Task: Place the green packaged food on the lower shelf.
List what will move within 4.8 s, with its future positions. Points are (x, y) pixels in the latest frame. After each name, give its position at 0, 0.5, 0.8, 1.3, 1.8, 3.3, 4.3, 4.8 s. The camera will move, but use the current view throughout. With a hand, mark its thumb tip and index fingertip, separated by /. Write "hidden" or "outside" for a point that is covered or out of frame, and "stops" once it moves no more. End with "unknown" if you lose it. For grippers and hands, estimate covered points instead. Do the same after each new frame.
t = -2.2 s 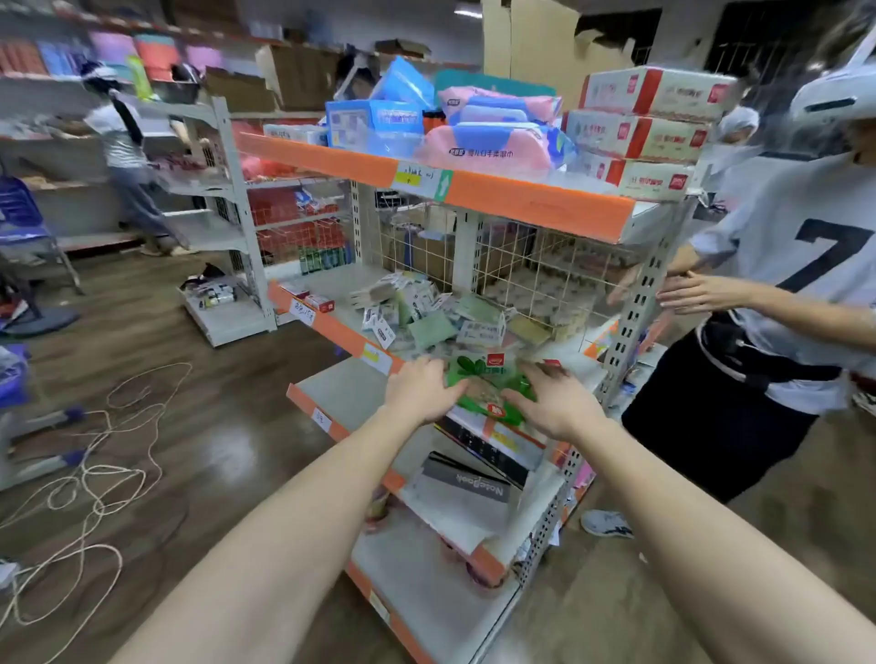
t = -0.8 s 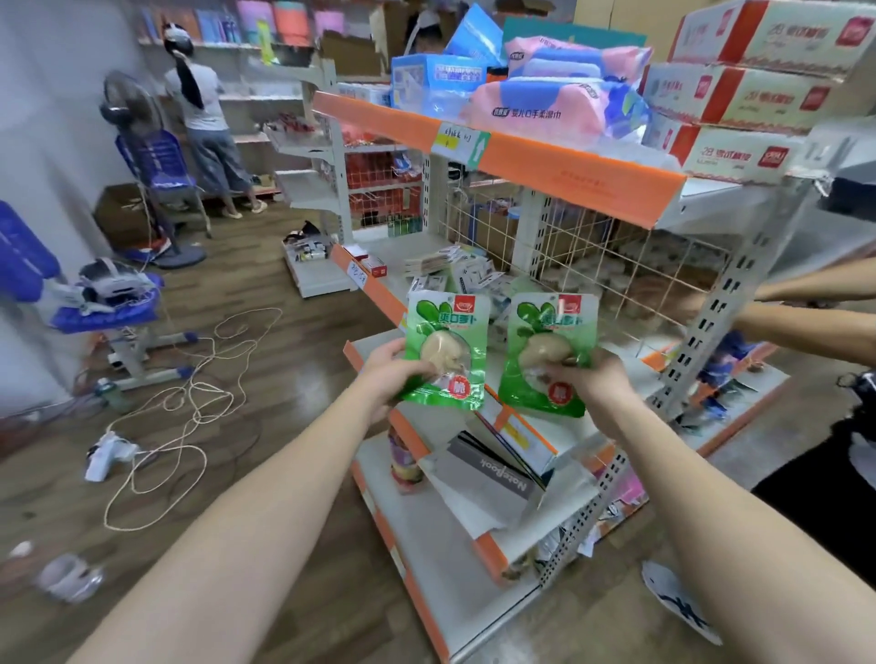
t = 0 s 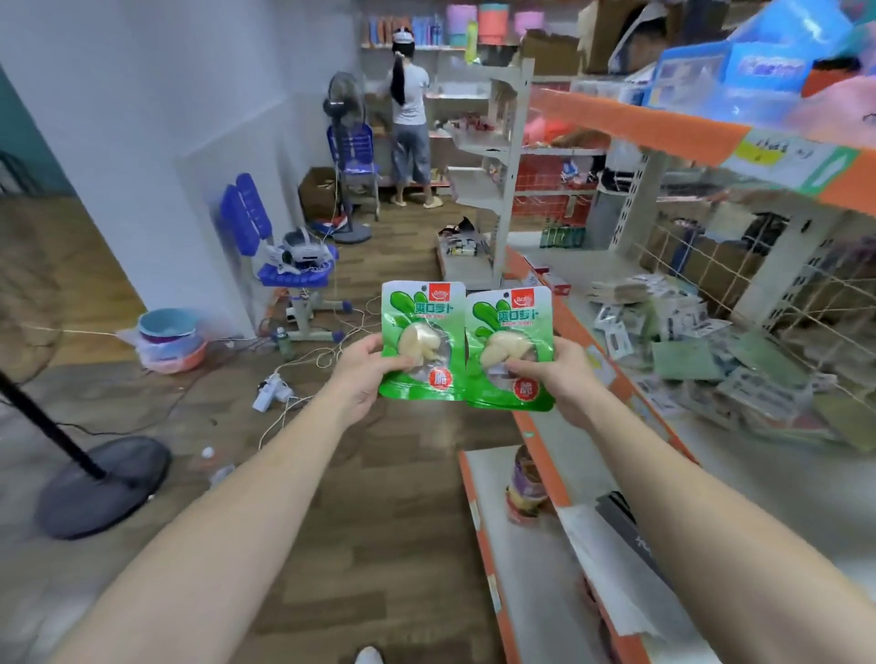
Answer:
green pickled radish pouch: (423, 341) (354, 270) (365, 247) (405, 205) (446, 193) (667, 211) (756, 264) (736, 299)
green pickled radish pouch: (509, 348) (428, 284) (428, 262) (453, 227) (485, 211) (684, 225) (737, 279) (708, 313)
left hand: (416, 368)/(410, 341) (355, 299)/(355, 282) (364, 274)/(365, 261) (403, 228)/(403, 218) (442, 210)/(443, 206) (652, 215)/(662, 214) (745, 254)/(759, 264) (729, 291)/(741, 301)
right hand: (505, 373)/(514, 348) (425, 298)/(433, 287) (424, 272)/(431, 264) (449, 234)/(456, 229) (481, 216)/(488, 214) (673, 226)/(686, 228) (730, 271)/(742, 287) (700, 306)/(704, 316)

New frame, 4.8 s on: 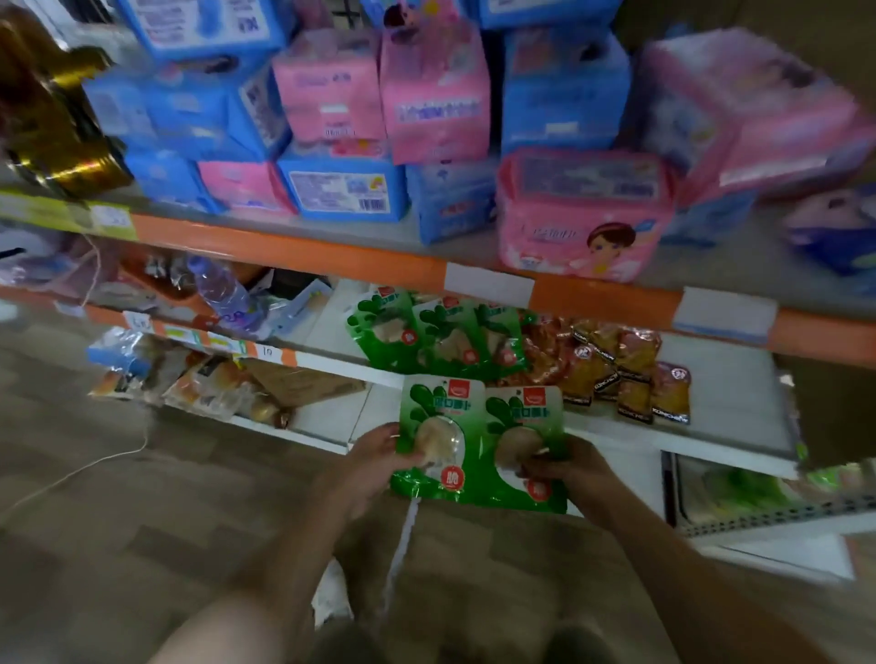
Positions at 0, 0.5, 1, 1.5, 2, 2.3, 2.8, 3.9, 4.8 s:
green pickled radish pouch: (439, 438) (413, 457) (419, 434) (417, 410) (423, 385) (422, 386) (424, 376) (424, 359) (424, 359)
green pickled radish pouch: (523, 448) (465, 465) (458, 444) (454, 422) (451, 413) (452, 415) (449, 416) (417, 388) (414, 389)
left hand: (432, 463)/(420, 436) (409, 470)/(403, 451) (414, 445)/(413, 431) (413, 420)/(408, 405) (416, 388)/(409, 376) (418, 405)/(421, 397) (422, 394)/(426, 385) (390, 401)/(390, 389) (406, 402)/(405, 385)
right hand: (525, 471)/(527, 451) (458, 475)/(471, 467) (460, 452)/(464, 445) (457, 428)/(462, 420) (453, 420)/(458, 410) (452, 422)/(458, 412) (451, 424)/(456, 414) (420, 393)/(436, 385) (420, 394)/(433, 385)

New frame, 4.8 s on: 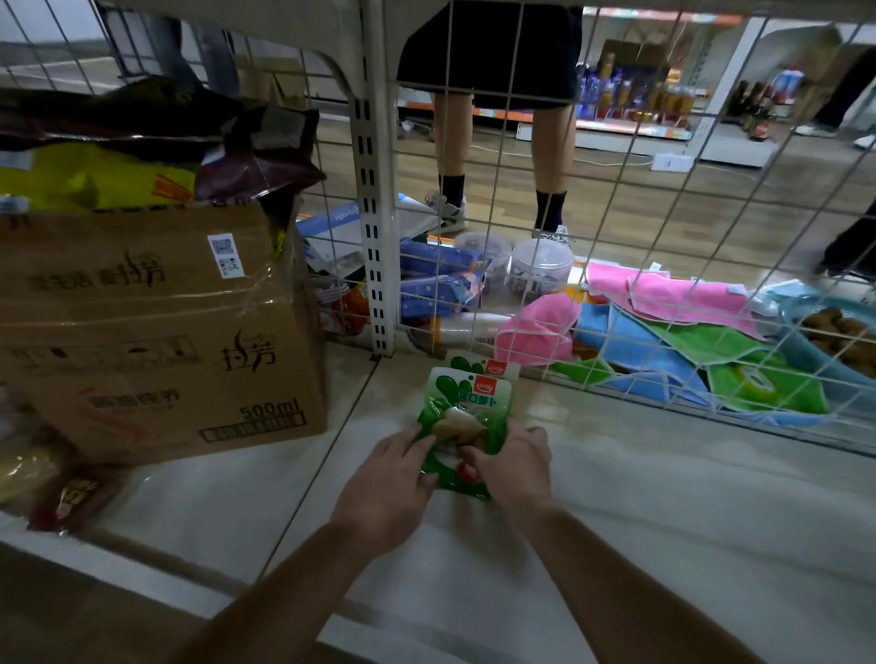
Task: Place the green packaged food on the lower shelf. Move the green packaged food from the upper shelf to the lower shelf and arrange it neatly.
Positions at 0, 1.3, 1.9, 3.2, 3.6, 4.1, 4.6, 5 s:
green pickled radish pouch: (461, 426) (468, 432) (508, 469) stops
left hand: (437, 462)/(431, 418) (465, 454)/(455, 404) (650, 548)/(573, 406) unknown
right hand: (466, 445)/(495, 426) (497, 450)/(526, 402) (781, 616)/(716, 434) unknown

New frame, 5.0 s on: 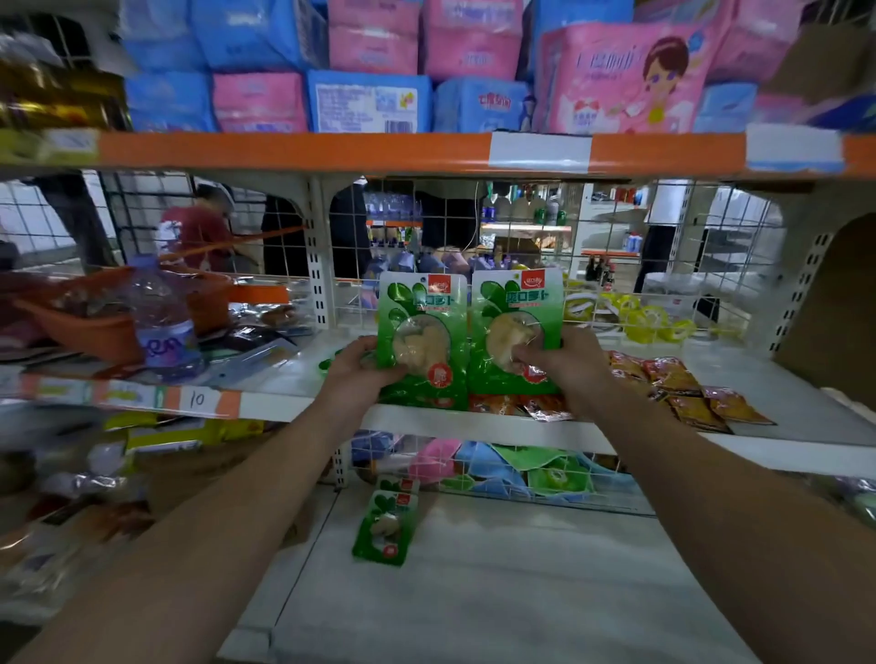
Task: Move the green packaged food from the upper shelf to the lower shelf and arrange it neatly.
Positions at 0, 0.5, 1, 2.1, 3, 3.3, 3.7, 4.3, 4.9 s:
green pickled radish pouch: (420, 340) (367, 416) (338, 539) (376, 535) (373, 528) (386, 509) stops
green pickled radish pouch: (515, 334) (467, 406) (431, 531) (440, 555) (398, 556) (379, 555) (378, 559) stops
left hand: (411, 372)/(396, 346) (351, 467)/(343, 431) (319, 586)/(320, 552) (368, 556)/(358, 541) (361, 554)/(352, 532) (342, 551)/(331, 531) (337, 554)/(328, 536) (355, 547)/(346, 528) (385, 527)/(378, 502)
right hand: (514, 356)/(521, 334) (466, 443)/(469, 414) (425, 565)/(427, 534) (431, 566)/(440, 554) (394, 567)/(402, 555) (368, 568)/(380, 558) (374, 568)/(395, 564) (377, 568)/(400, 560) (403, 537)/(421, 501)

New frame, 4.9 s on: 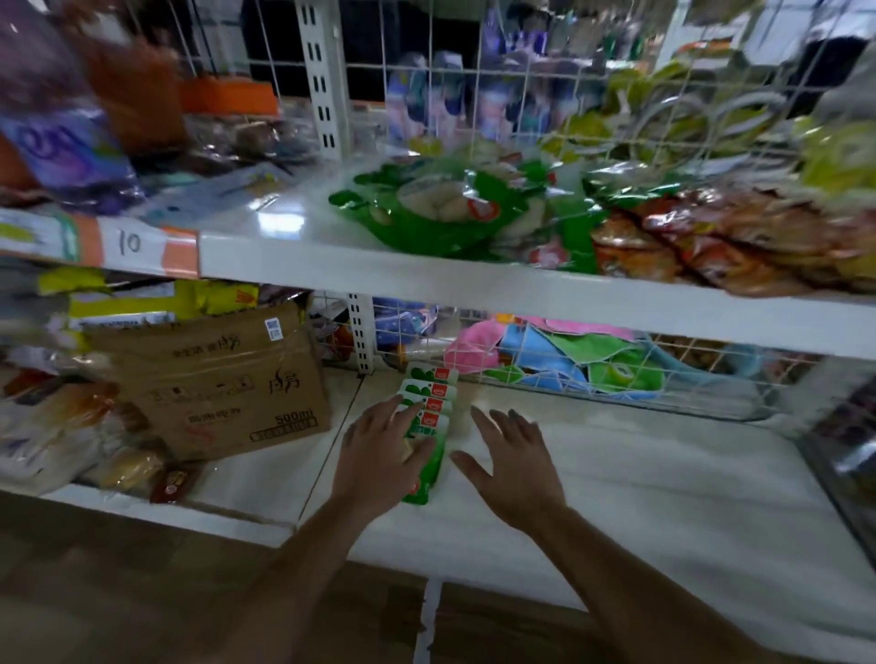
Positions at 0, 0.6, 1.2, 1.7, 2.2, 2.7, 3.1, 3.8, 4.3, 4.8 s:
green pickled radish pouch: (438, 205) (438, 205) (438, 205) (449, 195) (438, 209) (411, 179) (441, 112) (414, 308) (362, 437) (399, 452)
green pickled radish pouch: (506, 175) (506, 175) (506, 175) (506, 175) (501, 172) (531, 146) (602, 114) (588, 319) (485, 437) (482, 469)
left hand: (432, 434)/(419, 400) (499, 441)/(464, 364) (552, 295)/(505, 208) (440, 206)/(346, 217) (447, 209)/(363, 219) (399, 198)/(356, 166) (429, 150)/(406, 100) (383, 367)/(362, 306) (337, 483)/(334, 441) (381, 474)/(373, 449)
right hand: (457, 448)/(477, 402) (523, 453)/(552, 387) (615, 277)/(647, 221) (550, 166)/(583, 148) (492, 156)/(542, 169) (535, 169)/(563, 132) (613, 151)/(627, 94) (611, 393)/(615, 316) (481, 495)/(489, 442) (480, 501)/(482, 470)

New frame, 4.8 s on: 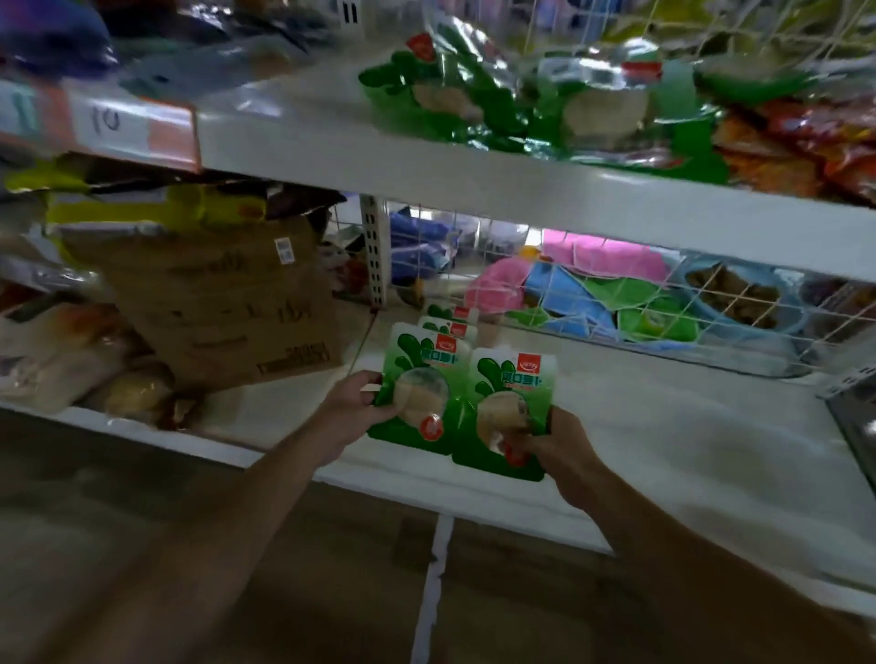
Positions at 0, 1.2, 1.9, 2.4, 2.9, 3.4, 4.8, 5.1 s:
green pickled radish pouch: (420, 392) (408, 393) (431, 371) stops
green pickled radish pouch: (505, 413) (429, 427) (414, 428) (413, 429) (424, 432) stops
left hand: (402, 414)/(393, 388) (384, 422)/(383, 400) (397, 415)/(388, 394) (396, 412)/(388, 387) (436, 397)/(421, 368) (523, 396)/(498, 340) (786, 123)/(680, 73) (682, 127)/(573, 44)
right hand: (506, 446)/(509, 415) (426, 446)/(437, 424) (416, 441)/(440, 429) (422, 436)/(446, 428) (475, 407)/(503, 381) (561, 413)/(575, 358) outside (825, 4)/outside

